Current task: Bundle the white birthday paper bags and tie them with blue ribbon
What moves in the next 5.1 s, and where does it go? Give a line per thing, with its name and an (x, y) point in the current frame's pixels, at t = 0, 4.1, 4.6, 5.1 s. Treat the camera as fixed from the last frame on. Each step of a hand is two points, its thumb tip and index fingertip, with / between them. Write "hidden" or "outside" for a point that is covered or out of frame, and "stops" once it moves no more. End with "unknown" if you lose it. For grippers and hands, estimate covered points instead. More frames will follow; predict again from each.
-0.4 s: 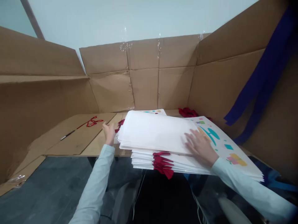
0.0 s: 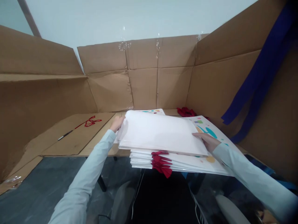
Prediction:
stack of white birthday paper bags: (161, 132) (172, 132) (172, 131) (165, 127)
left hand: (124, 117)/(124, 119) (140, 110)/(144, 114) unknown
right hand: (191, 134)/(191, 135) (217, 137)/(225, 140) (217, 139)/(220, 136) (181, 121)/(173, 109)

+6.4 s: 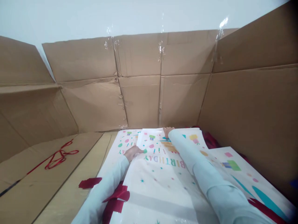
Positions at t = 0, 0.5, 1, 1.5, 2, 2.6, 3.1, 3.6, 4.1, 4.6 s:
stack of white birthday paper bags: (165, 184) (176, 191) outside (186, 222) (181, 213) (182, 211) (188, 218) (181, 206) (185, 203) (161, 206)
right hand: (166, 138)/(163, 130) (173, 146)/(168, 139) outside outside outside outside outside (271, 219)/(260, 223) (262, 204)/(254, 202) unknown

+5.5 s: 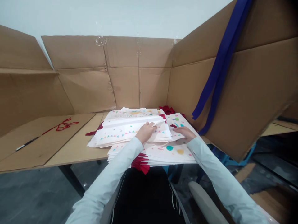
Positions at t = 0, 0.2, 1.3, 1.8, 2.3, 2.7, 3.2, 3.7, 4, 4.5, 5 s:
left hand: (153, 130)/(156, 129) (154, 131)/(156, 129) (154, 131)/(161, 128) (153, 132)/(160, 126) (152, 129)/(155, 126) (153, 130)/(157, 127) (152, 131)/(160, 124) (155, 133)/(155, 130) (155, 132)/(155, 130) (158, 136)/(155, 131) (155, 132)/(156, 130)
right hand: (173, 130)/(174, 130) (176, 133)/(175, 131) (163, 130)/(162, 128) (165, 132)/(164, 127) (167, 126)/(165, 124) (161, 132)/(161, 129) (160, 135)/(160, 129) (163, 131)/(164, 130) (160, 137)/(160, 131) (162, 132)/(161, 130) (161, 137)/(163, 129)

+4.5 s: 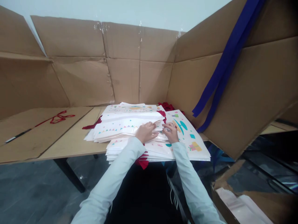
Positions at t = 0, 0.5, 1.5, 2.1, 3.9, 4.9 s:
left hand: (157, 132)/(155, 127) (155, 128)/(156, 125) (156, 130)/(156, 126) (154, 128)/(155, 125) (165, 145)/(167, 141) (156, 126)/(158, 122)
right hand: (162, 128)/(161, 126) (161, 133)/(163, 125) (162, 130)/(161, 125) (160, 133)/(160, 127) (165, 121)/(164, 117) (165, 129)/(166, 125)

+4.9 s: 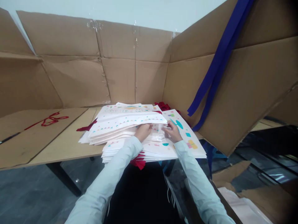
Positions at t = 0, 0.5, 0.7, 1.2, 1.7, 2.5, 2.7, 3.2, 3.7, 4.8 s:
left hand: (153, 126)/(154, 122) (154, 128)/(154, 124) (154, 126)/(154, 122) (153, 125)/(155, 122) (153, 127)/(155, 123) (153, 126)/(156, 123) (153, 126)/(155, 123) (151, 127)/(154, 123) (150, 129)/(155, 123) (155, 134)/(155, 124)
right hand: (161, 129)/(162, 125) (162, 128)/(161, 124) (162, 131)/(162, 125) (163, 132)/(164, 124) (163, 128)/(164, 123) (161, 131)/(163, 123) (158, 132)/(161, 121) (158, 135)/(162, 124) (160, 132)/(160, 125) (161, 130)/(161, 123)

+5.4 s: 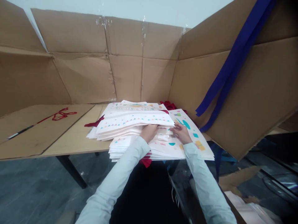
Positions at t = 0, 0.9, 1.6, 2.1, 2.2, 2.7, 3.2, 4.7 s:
left hand: (159, 126)/(161, 123) (162, 130)/(166, 125) (160, 135)/(156, 131) (161, 133)/(157, 129) (161, 137)/(159, 128) (157, 127)/(157, 125) (157, 127)/(158, 125) (161, 135)/(157, 126)
right hand: (170, 129)/(172, 125) (175, 123)/(175, 121) (176, 125)/(177, 122) (160, 135)/(160, 126) (159, 132)/(160, 126) (163, 134)/(163, 125) (166, 134)/(166, 124) (166, 131)/(165, 123)

